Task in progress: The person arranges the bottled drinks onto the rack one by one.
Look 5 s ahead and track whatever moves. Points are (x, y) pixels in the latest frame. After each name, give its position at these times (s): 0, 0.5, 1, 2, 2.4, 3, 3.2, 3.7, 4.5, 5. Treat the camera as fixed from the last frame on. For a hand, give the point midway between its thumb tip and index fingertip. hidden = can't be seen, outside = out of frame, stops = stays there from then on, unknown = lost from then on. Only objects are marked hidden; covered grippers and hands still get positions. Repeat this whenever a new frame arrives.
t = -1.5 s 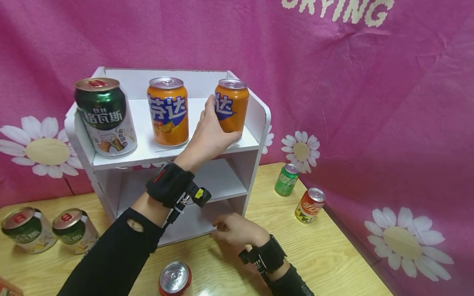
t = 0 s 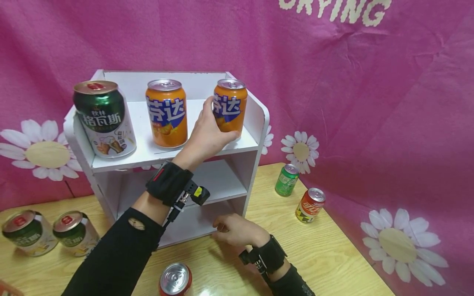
right hand: (217, 229) (216, 229) (217, 229) (216, 229) (217, 229) (217, 229) (217, 229) (217, 229) (247, 232) (286, 196)

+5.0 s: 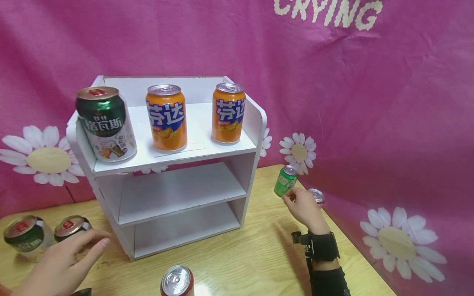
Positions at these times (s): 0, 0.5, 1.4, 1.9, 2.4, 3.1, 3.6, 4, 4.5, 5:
red and yellow Coca-Cola can: (313, 204) (307, 205) (300, 202) (286, 197) (278, 206) (234, 209) (211, 196) (209, 192) (199, 188) (195, 183)
left hand: (121, 233) (101, 231) stops
right hand: (285, 197) (305, 187) (301, 190) (287, 185) (277, 197) (235, 202) (213, 188) (209, 186) (201, 182) (198, 176)

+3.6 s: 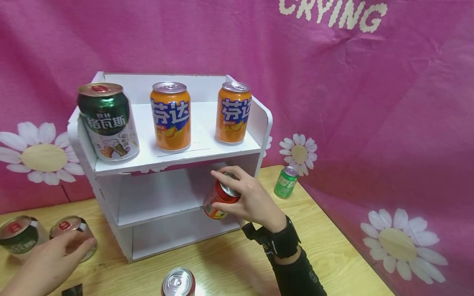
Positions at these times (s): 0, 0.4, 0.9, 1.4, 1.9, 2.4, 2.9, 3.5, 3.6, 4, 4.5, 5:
red and yellow Coca-Cola can: (221, 198) (219, 193) (209, 189) (202, 186) (192, 185) (174, 187) (170, 187) (152, 191) (149, 192) (149, 193) (146, 193) (144, 193)
right hand: (216, 189) (212, 187) (204, 183) (201, 177) (189, 178) (175, 177) (173, 189) (156, 195) stops

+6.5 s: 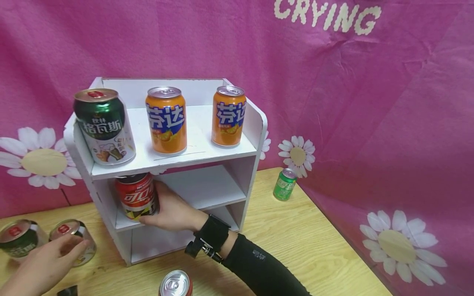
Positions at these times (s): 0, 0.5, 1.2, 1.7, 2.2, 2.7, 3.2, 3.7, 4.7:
red and blue Coca-Cola can: (176, 286) (176, 286) (176, 286) (176, 286) (176, 286) (176, 286) (176, 286) (172, 290) (194, 247)
right hand: (149, 198) (149, 197) (149, 195) (147, 197) (148, 197) (173, 236) (175, 280) (165, 288) (194, 236)

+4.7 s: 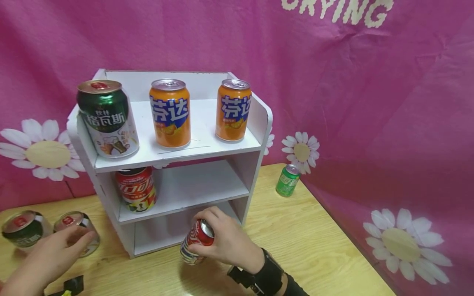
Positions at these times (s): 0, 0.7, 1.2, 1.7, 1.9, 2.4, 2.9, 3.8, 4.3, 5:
red and blue Coca-Cola can: (197, 242) (202, 204) (194, 187) (187, 184) (184, 183) stops
right hand: (197, 230) (203, 192) (197, 176) (182, 169) (179, 167) (178, 162) (184, 168) (185, 180) stops

